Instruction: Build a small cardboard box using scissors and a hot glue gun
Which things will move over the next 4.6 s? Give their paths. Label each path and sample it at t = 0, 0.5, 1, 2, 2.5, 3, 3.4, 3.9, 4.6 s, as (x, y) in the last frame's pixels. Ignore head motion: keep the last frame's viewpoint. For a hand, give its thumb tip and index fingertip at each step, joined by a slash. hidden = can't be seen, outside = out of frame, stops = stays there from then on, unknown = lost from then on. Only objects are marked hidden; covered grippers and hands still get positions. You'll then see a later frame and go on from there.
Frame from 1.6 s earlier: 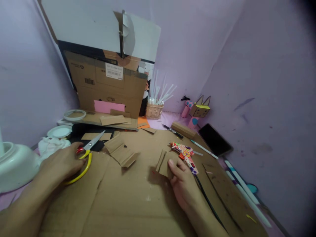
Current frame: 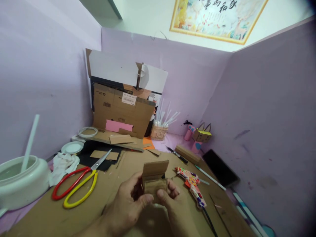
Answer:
creased cardboard strip: (155, 178) (151, 192) (155, 187) (150, 183) (150, 182) (149, 189) (149, 193) (148, 201) (150, 186)
left hand: (153, 194)/(154, 173) (146, 188)/(152, 183) (144, 178)/(149, 170) (153, 185)/(151, 188) (152, 183)/(152, 184) (148, 194)/(150, 196) (147, 197)/(145, 207) (146, 202)/(152, 212) (150, 202)/(153, 176)
right hand: (155, 191)/(156, 187) (164, 181)/(155, 174) (156, 185)/(153, 179) (152, 194)/(152, 185) (151, 191)/(149, 184) (155, 193)/(157, 192) (153, 196)/(155, 186) (155, 203)/(155, 199) (156, 194)/(159, 169)

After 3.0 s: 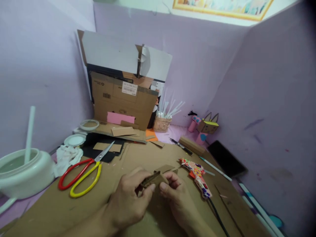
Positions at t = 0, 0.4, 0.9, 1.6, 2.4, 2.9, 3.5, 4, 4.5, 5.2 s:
small folded cardboard piece: (167, 169) (167, 169) (167, 169) (167, 169) (167, 169) (167, 169) (164, 169) (160, 179) (158, 189) (152, 181)
creased cardboard strip: (154, 180) (152, 185) (152, 193) (154, 178) (156, 175) (142, 172) (147, 190) (153, 207) stops
left hand: (152, 185)/(154, 187) (151, 188)/(149, 198) (151, 194)/(157, 203) (155, 194)/(157, 168) (141, 193)/(143, 169) (132, 166)/(126, 184) (143, 182)/(141, 187) (144, 186)/(150, 169) (140, 191)/(161, 181) (147, 203)/(151, 170)
right hand: (160, 185)/(162, 183) (158, 187)/(159, 178) (160, 194)/(159, 191) (161, 186)/(163, 160) (173, 164)/(169, 163) (186, 158)/(182, 157) (164, 182)/(170, 156) (173, 170)/(163, 172) (166, 170)/(159, 176) (161, 185)/(161, 167)

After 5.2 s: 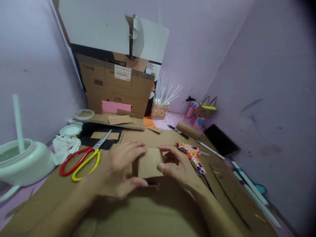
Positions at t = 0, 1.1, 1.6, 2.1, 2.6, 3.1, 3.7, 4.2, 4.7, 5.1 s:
small folded cardboard piece: (150, 163) (145, 172) (147, 165) (151, 165) (150, 163) (150, 163) (150, 162) (150, 163) (146, 155) (148, 155)
creased cardboard strip: (151, 184) (145, 189) (148, 179) (151, 178) (151, 176) hidden hidden hidden (147, 166) (150, 166)
left hand: (145, 181)/(147, 153) (134, 193)/(139, 147) (143, 184)/(138, 144) (150, 182)/(142, 147) (150, 180)/(139, 143) (151, 181)/(148, 150) (150, 174)/(147, 149) (148, 149)/(147, 159) (140, 144)/(145, 152) (140, 145)/(145, 149)
right hand: (158, 166)/(158, 150) (158, 202)/(159, 152) (153, 185)/(154, 148) (147, 185)/(153, 148) (147, 184)/(155, 153) (150, 180)/(155, 153) (150, 177)/(156, 151) (155, 156)/(150, 155) (161, 159)/(156, 151) (164, 166)/(158, 151)

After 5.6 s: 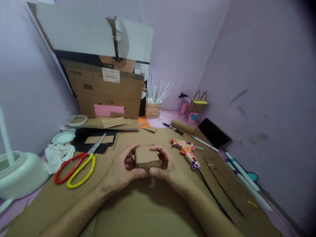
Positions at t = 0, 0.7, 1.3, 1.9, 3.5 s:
small folded cardboard piece: (147, 155) (144, 155) (144, 153) (143, 152) (140, 148)
creased cardboard strip: (149, 167) (147, 167) (145, 166) (146, 166) (151, 156)
left hand: (147, 169)/(140, 145) (146, 170)/(138, 145) (143, 169)/(138, 143) (143, 169)/(137, 143) (145, 158)/(141, 147)
right hand: (148, 171)/(151, 151) (146, 170)/(150, 151) (152, 163)/(149, 147) (151, 161)/(150, 146) (147, 162)/(146, 149)

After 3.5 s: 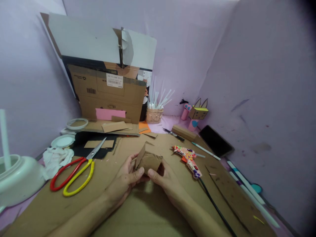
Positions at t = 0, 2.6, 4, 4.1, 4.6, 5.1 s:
scissors with red and yellow handles: (85, 160) (137, 179) (139, 175) stops
small folded cardboard piece: (141, 155) (130, 146) stops
creased cardboard strip: (153, 163) (165, 162) (162, 165) (162, 165) (161, 165) (160, 169)
left hand: (146, 166)/(142, 154) (130, 179)/(142, 167) (130, 175)/(141, 168) (130, 174)/(140, 168) (128, 175)/(139, 168) (127, 174)/(138, 168)
right hand: (149, 170)/(148, 156) (157, 165)/(160, 164) (159, 174)/(159, 170) (158, 174)/(160, 170) (158, 175)/(159, 172) (157, 174)/(157, 170)

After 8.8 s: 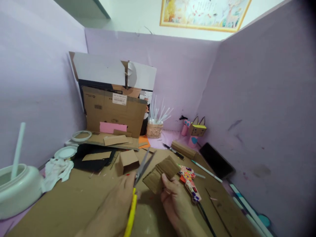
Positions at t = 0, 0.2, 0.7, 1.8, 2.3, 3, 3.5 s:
scissors with red and yellow handles: (135, 188) (140, 185) (139, 187) (139, 188) (101, 166) (91, 169) (85, 168)
creased cardboard strip: (161, 174) (161, 177) (159, 181) (157, 180) (155, 180) (154, 181) (155, 183)
left hand: (131, 190)/(136, 174) (133, 194)/(141, 182) (128, 195)/(138, 187) (128, 196)/(137, 192) (102, 170)/(103, 166) (94, 169)/(89, 166) (89, 171)/(81, 169)
right hand: (162, 173)/(163, 168) (160, 175)/(164, 177) (156, 182)/(162, 186) (155, 180)/(159, 174) (155, 179)/(157, 174) (158, 186)/(155, 169) (157, 179)/(155, 172)

